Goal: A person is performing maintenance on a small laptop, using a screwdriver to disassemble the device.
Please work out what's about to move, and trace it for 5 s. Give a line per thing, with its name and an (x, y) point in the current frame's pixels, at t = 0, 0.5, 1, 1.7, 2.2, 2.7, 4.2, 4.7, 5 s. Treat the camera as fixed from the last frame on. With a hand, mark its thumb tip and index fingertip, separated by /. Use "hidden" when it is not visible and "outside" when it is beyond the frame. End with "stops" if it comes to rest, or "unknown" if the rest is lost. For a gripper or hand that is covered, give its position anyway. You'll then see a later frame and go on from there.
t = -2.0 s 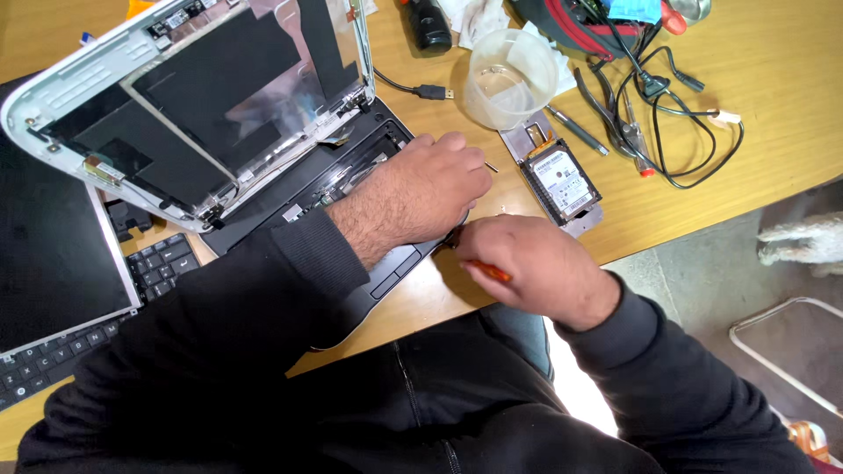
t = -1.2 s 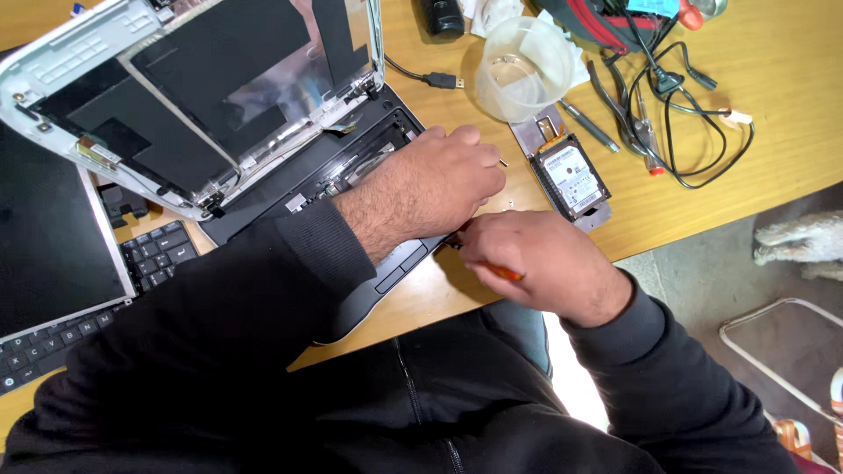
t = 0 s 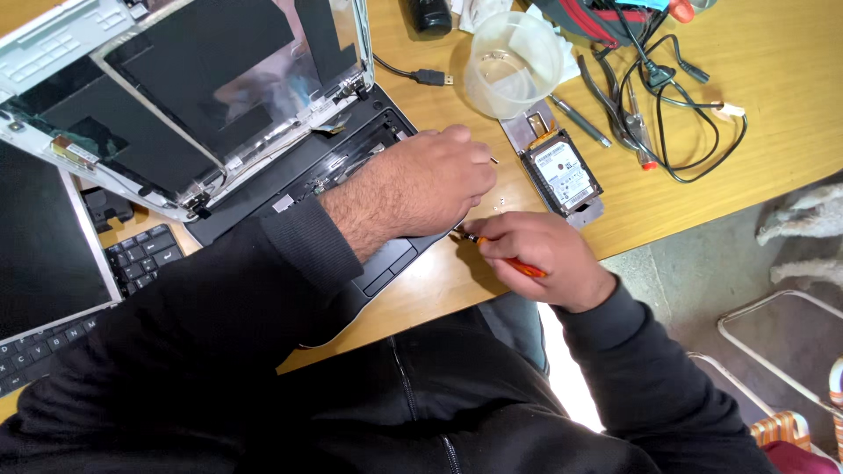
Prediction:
orange and red screwdriver: (504, 255) (496, 234) (496, 225) (468, 278) (448, 239) (419, 321) (409, 332) (370, 305) (416, 316)
left hand: (478, 195)/(471, 190) (473, 191)/(471, 192) (461, 195)/(460, 195) (472, 218)/(461, 196) (472, 202)/(467, 194) (458, 235)/(467, 195) (444, 233)/(470, 197) (460, 199)/(468, 196) (449, 237)/(473, 194)
right hand: (487, 256)/(481, 245) (470, 246)/(477, 236) (474, 249)/(485, 224) (453, 284)/(448, 270) (433, 264)/(437, 248) (401, 336)/(399, 324) (390, 344)/(388, 329) (367, 319)/(372, 295) (393, 328)/(396, 322)

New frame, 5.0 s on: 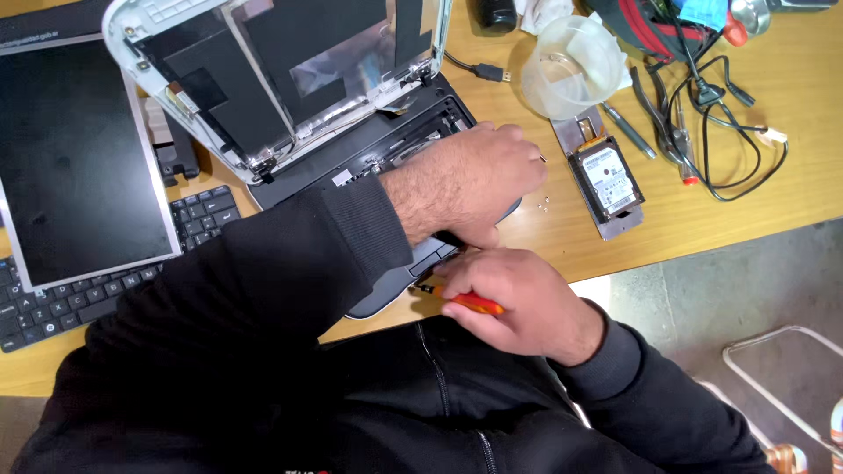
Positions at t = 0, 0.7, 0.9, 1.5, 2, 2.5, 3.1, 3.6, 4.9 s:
small open laptop with white lid and black palm rest: (340, 134) (342, 133) (340, 133) (338, 132) (346, 130) (355, 129) (357, 128) (357, 129) (359, 139)
orange and red screwdriver: (462, 299) (439, 309) (436, 308) (420, 286) (541, 287) (545, 188) (537, 187) (539, 185) (440, 337)
left hand: (489, 230)/(519, 190) (491, 227)/(520, 189) (489, 226)/(519, 192) (494, 216)/(520, 187) (473, 232)/(526, 184) (465, 234)/(557, 148) (396, 285)/(376, 212) (409, 276)/(387, 211) (415, 269)/(403, 227)
right hand: (441, 308)/(441, 304) (429, 320)/(436, 318) (430, 319)/(433, 312) (416, 297)/(423, 283) (522, 342)/(509, 323) (484, 231)/(540, 186) (474, 226)/(526, 183) (478, 226)/(527, 181) (427, 353)/(418, 337)

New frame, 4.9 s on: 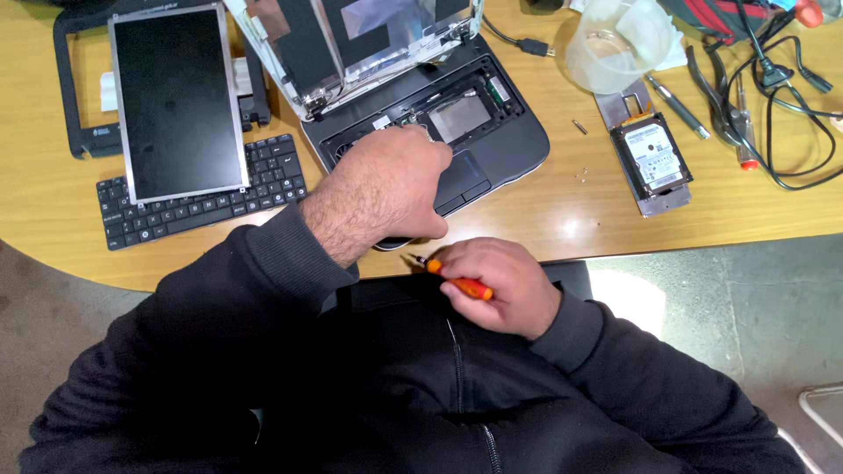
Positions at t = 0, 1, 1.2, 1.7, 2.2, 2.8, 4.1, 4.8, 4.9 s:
small open laptop with white lid and black palm rest: (398, 90) (399, 85) (399, 86) (396, 84) (405, 101) (400, 111) stops
orange and red screwdriver: (454, 278) (421, 277) (429, 257) (535, 223) (496, 152) (497, 166) stops
left hand: (439, 217)/(432, 179) (435, 209)/(434, 169) (436, 210)/(433, 170) (436, 220)/(432, 166) (401, 247)/(410, 176) (384, 256)/(376, 196) (363, 289)/(343, 215) (366, 281)/(323, 216) (366, 274)/(322, 208)
right hand: (441, 292)/(434, 276) (413, 289)/(415, 280) (412, 266)/(420, 249) (504, 286)/(491, 268) (480, 230)/(479, 164) (475, 234)/(478, 179) (475, 239)/(484, 189) stops

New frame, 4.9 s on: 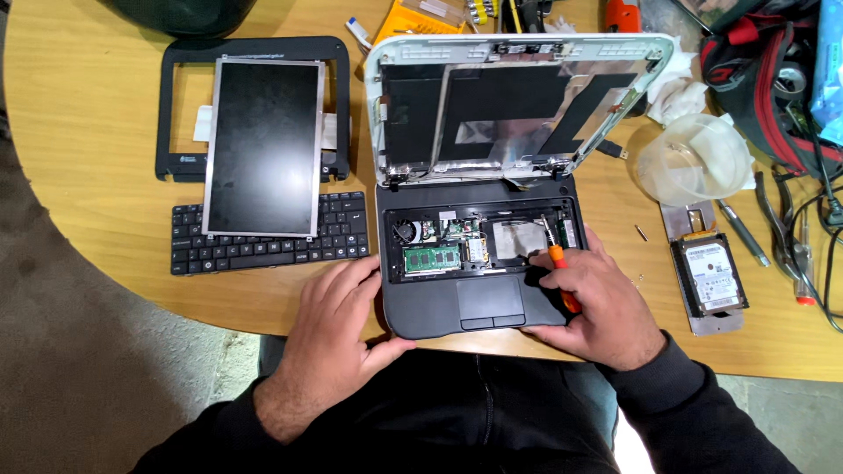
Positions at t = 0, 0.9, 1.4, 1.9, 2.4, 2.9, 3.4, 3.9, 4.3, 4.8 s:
small open laptop with white lid and black palm rest: (477, 196) (484, 191) (484, 187) (499, 173) (537, 162) (553, 166) (495, 193) (522, 183) (536, 182) (584, 184)
orange and red screwdriver: (561, 269) (575, 262) (574, 257) (582, 251) (597, 253) (584, 255) (539, 270) (540, 269) (565, 266) (568, 272)
left hand: (415, 346)/(385, 275) (411, 337)/(395, 273) (408, 333)/(413, 254) (423, 324)/(411, 243) (458, 326)/(463, 274) (497, 339)/(467, 288) (467, 419)/(432, 364) (500, 422)/(492, 373) (538, 411)/(544, 377) (592, 410)/(615, 375)
right hand: (526, 334)/(547, 288) (535, 328)/(558, 280) (537, 337)/(553, 273) (545, 330)/(569, 260) (552, 325)/(577, 259) (547, 329)/(568, 269) (505, 355)/(522, 294) (505, 355)/(522, 285) (547, 367)/(537, 271) (550, 361)/(548, 276)

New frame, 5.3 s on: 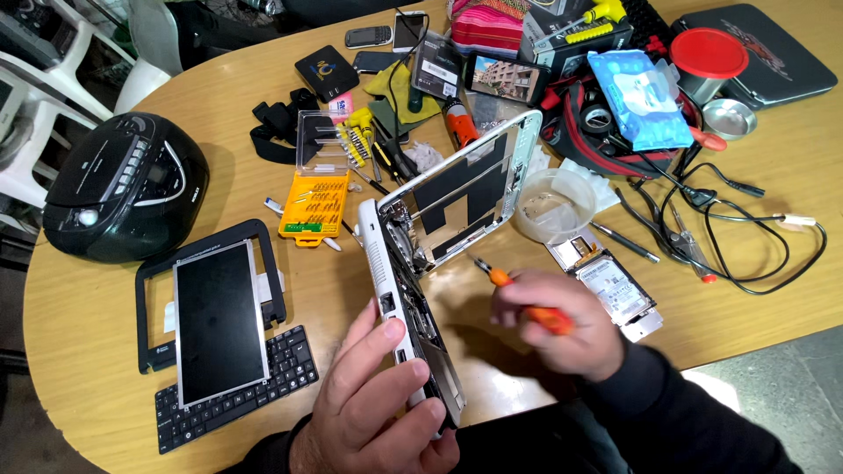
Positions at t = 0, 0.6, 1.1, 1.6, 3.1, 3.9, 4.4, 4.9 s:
small open laptop with white lid and black palm rest: (415, 266) (425, 258) (427, 257) (436, 341) (440, 254) (414, 261) (384, 273) (417, 293)
orange and red screwdriver: (527, 302) (513, 279) (511, 258) (463, 260) (529, 313) (454, 314) (462, 314) (519, 302)
left hand: (448, 444)/(432, 407) (453, 432)/(437, 407) (459, 437)/(446, 407) (459, 433)/(457, 403) (458, 423)/(467, 394) (389, 388)/(346, 350) (298, 376)/(261, 360) (361, 410)/(338, 387)
right hand: (509, 319)/(494, 296) (520, 291)/(503, 279) (502, 265)/(501, 265) (467, 287)/(453, 294) (511, 334)/(528, 334) (439, 347)/(429, 329) (434, 366)/(446, 310) (485, 342)/(500, 300)

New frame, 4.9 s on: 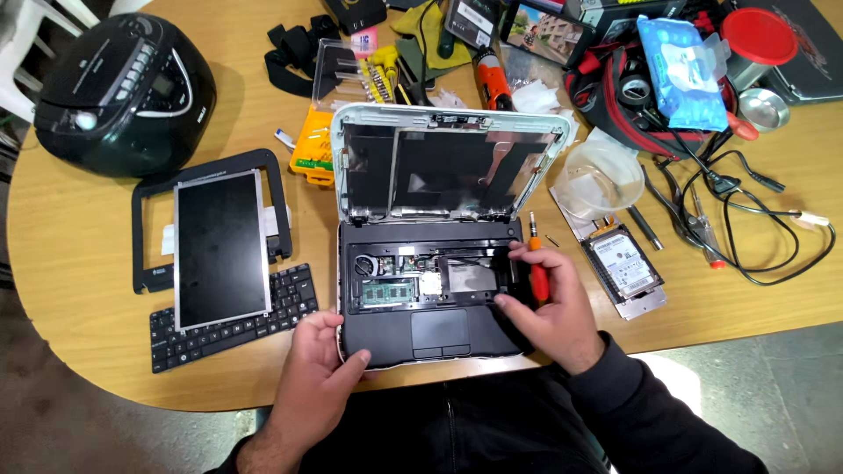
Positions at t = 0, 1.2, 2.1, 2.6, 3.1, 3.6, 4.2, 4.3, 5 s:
orange and red screwdriver: (537, 263) (561, 263) (567, 282) (534, 295) (515, 306) (503, 357) (491, 347) (483, 348) (501, 340)
left hand: (364, 352)/(342, 327) (380, 384)/(343, 288) (319, 335)/(351, 313) (341, 346)/(358, 313) (338, 346)/(360, 315) (394, 345)/(396, 312) (444, 337)/(439, 335) (439, 340)/(439, 339) (427, 327)/(431, 325)
right hand: (497, 300)/(518, 259) (537, 291)/(559, 260) (549, 314)/(564, 281) (513, 320)/(519, 298) (498, 326)/(500, 312) (495, 365)/(504, 359) (481, 352)/(480, 341) (477, 355)/(475, 343) (475, 338)/(468, 327)

